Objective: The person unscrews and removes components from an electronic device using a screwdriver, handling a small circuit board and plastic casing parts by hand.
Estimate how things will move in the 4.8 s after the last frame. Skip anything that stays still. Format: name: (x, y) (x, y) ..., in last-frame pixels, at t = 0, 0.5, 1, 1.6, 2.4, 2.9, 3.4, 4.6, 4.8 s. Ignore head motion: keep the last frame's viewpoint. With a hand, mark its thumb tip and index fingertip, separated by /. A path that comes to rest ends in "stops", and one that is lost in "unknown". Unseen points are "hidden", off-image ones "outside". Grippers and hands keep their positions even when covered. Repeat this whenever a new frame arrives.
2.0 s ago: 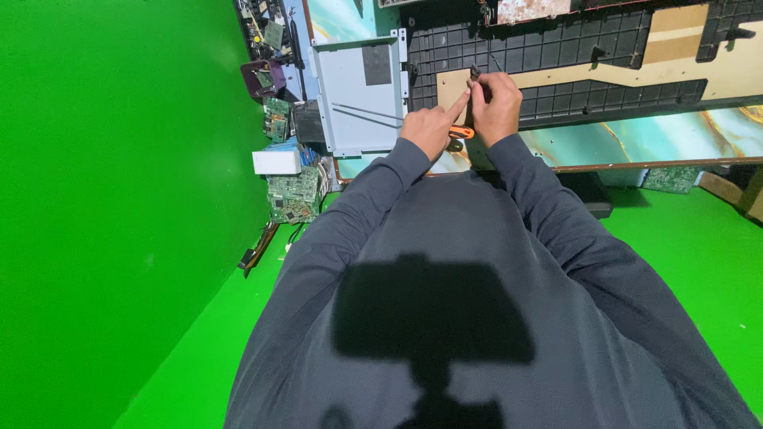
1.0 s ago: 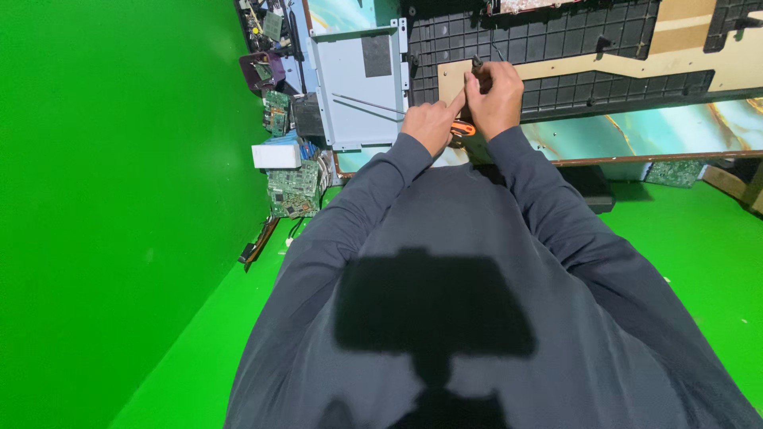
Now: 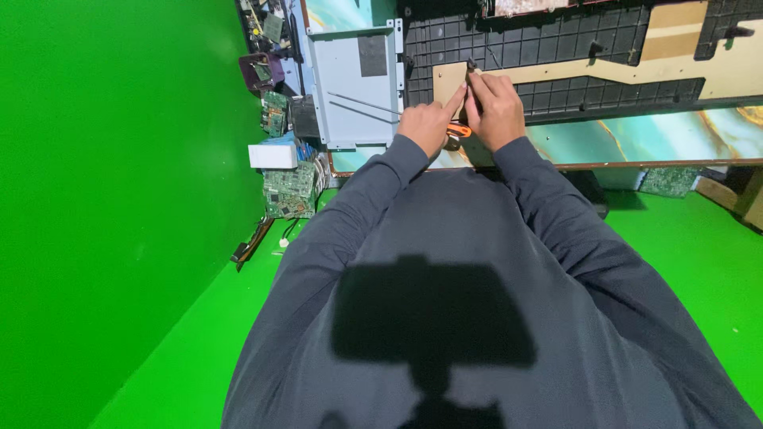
orange and black handled screwdriver: (455, 129) (479, 140) (540, 162) (528, 155) (490, 145) (444, 114) (443, 116) (441, 98) (441, 98)
left hand: (440, 123)/(464, 83) (482, 125)/(480, 111) (557, 150)/(543, 148) (523, 164)/(526, 147) (481, 147)/(485, 134) (436, 114)/(434, 109) (429, 117)/(437, 102) (428, 105)/(424, 93) (428, 105)/(423, 93)
right hand: (471, 94)/(472, 73) (529, 109)/(531, 106) (583, 140)/(584, 136) (560, 144)/(563, 134) (531, 128)/(530, 120) (498, 105)/(499, 100) (487, 103)/(485, 98) (470, 104)/(470, 101) (469, 101)/(471, 100)

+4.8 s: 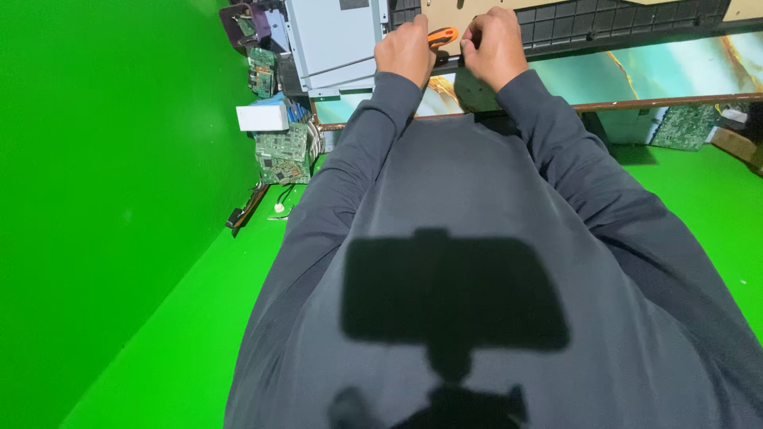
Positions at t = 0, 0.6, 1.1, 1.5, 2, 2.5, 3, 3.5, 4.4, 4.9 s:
orange and black handled screwdriver: (438, 38) (437, 39) (436, 37) (435, 36) (444, 46) (526, 102) (524, 112) (523, 110) (426, 67) (417, 53)
left hand: (424, 47)/(418, 32) (421, 47)/(416, 33) (423, 47)/(417, 31) (421, 45)/(416, 31) (441, 36)/(432, 37) (531, 92)/(527, 84) (514, 103)/(517, 96) (531, 93)/(513, 96) (414, 77)/(423, 41) (412, 66)/(424, 36)
right hand: (469, 40)/(471, 39) (463, 45)/(466, 41) (466, 47)/(471, 42) (480, 45)/(483, 32) (530, 47)/(534, 44) (570, 73)/(578, 70) (534, 95)/(537, 83) (550, 84)/(557, 76) (456, 48)/(458, 43) (437, 42)/(439, 37)

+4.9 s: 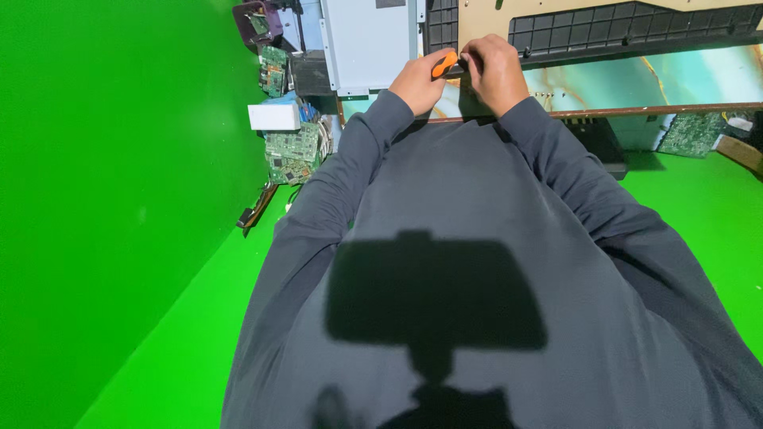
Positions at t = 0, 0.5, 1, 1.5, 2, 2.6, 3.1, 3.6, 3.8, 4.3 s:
orange and black handled screwdriver: (444, 64) (439, 64) (437, 60) (437, 61) (444, 68) (607, 126) (631, 86) (618, 76) (620, 69) (594, 73)
left hand: (438, 77)/(451, 49) (440, 73)/(446, 51) (438, 69)/(444, 52) (438, 69)/(444, 51) (446, 80)/(437, 60) (589, 136)/(614, 112) (528, 67)/(546, 38) (503, 51)/(503, 36) (504, 49)/(502, 35) (500, 47)/(497, 34)
right hand: (466, 55)/(468, 51) (460, 59)/(458, 54) (460, 60)/(458, 53) (459, 58)/(461, 53) (463, 66)/(466, 54) (490, 83)/(491, 63) (536, 63)/(532, 49) (521, 46)/(524, 37) (520, 46)/(522, 37) (511, 45)/(514, 36)

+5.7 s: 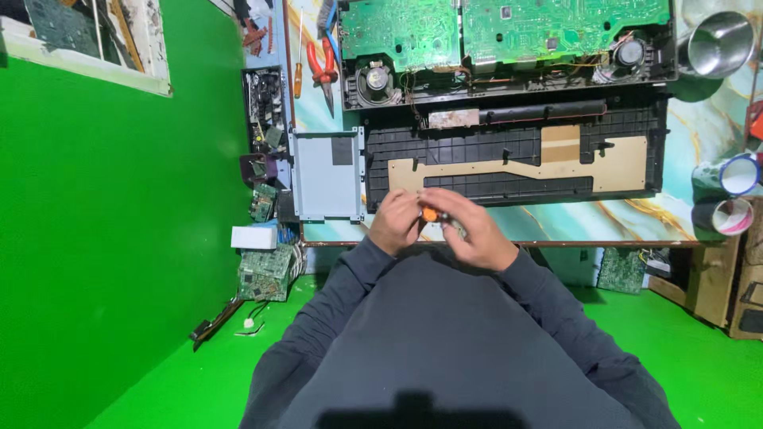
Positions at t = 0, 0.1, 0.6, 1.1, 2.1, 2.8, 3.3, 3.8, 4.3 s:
left hand: (421, 214)/(430, 200) (421, 215)/(431, 201) (429, 223)/(431, 197) (428, 221)/(426, 203) (440, 216)/(439, 207) (443, 213)/(439, 209) (445, 210)/(443, 204) stops
right hand: (445, 219)/(431, 193) (441, 228)/(426, 200) (423, 233)/(428, 212) (426, 231)/(423, 213) (422, 233)/(417, 216) (427, 238)/(412, 220) (434, 228)/(420, 212) (433, 228)/(424, 209) (433, 223)/(421, 203)

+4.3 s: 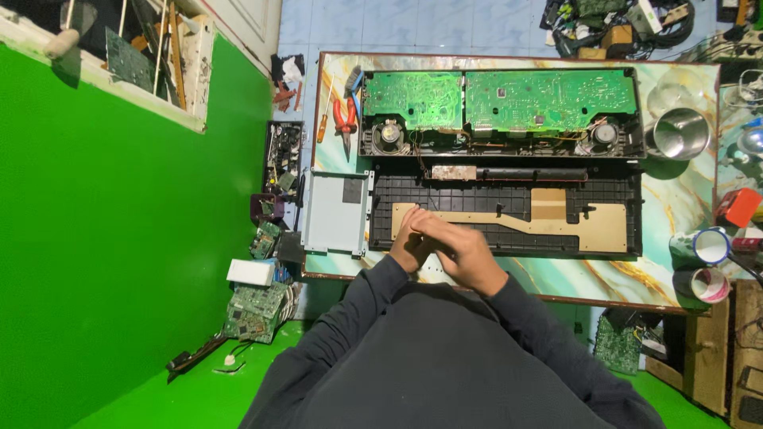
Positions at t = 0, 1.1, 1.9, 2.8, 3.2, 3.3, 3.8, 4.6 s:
orange and black handled screwdriver: hidden hidden (432, 250) (484, 264) (471, 268) (464, 271) (463, 262) (474, 250)
left hand: (441, 237)/(440, 229) (436, 240)/(434, 234) (449, 240)/(439, 242) (411, 238)/(414, 223) (408, 230)/(412, 215) stops
right hand: (429, 244)/(419, 224) (421, 250)/(410, 233) (455, 232)/(451, 217) (425, 237)/(418, 229) (422, 228)/(419, 221) (424, 228)/(421, 222) (422, 223)/(421, 218) (421, 222)/(422, 219)

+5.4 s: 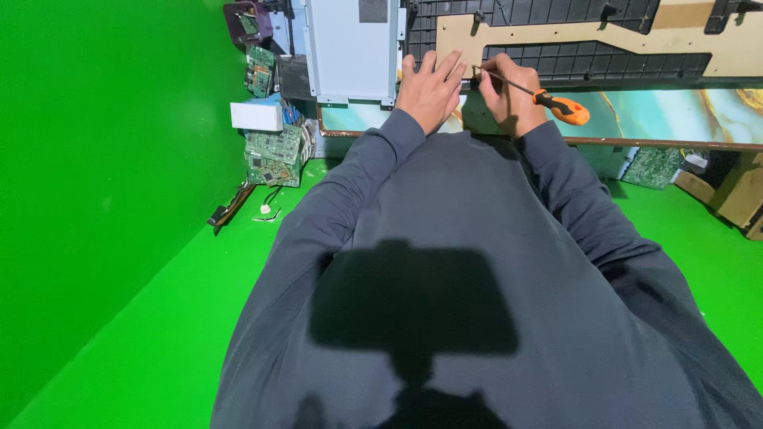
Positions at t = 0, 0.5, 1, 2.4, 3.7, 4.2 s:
orange and black handled screwdriver: (558, 106) (551, 112) (522, 99) (526, 105) (511, 110) (557, 155)
left hand: (454, 90)/(460, 61) (454, 95)/(460, 66) (488, 115)/(508, 71) (508, 108)/(533, 77) (512, 116)/(529, 82) (539, 155)/(567, 141)
right hand: (482, 73)/(487, 70) (481, 78)/(485, 73) (480, 83)/(476, 81) (529, 116)/(544, 95) (533, 122)/(535, 88) (484, 106)/(479, 79)

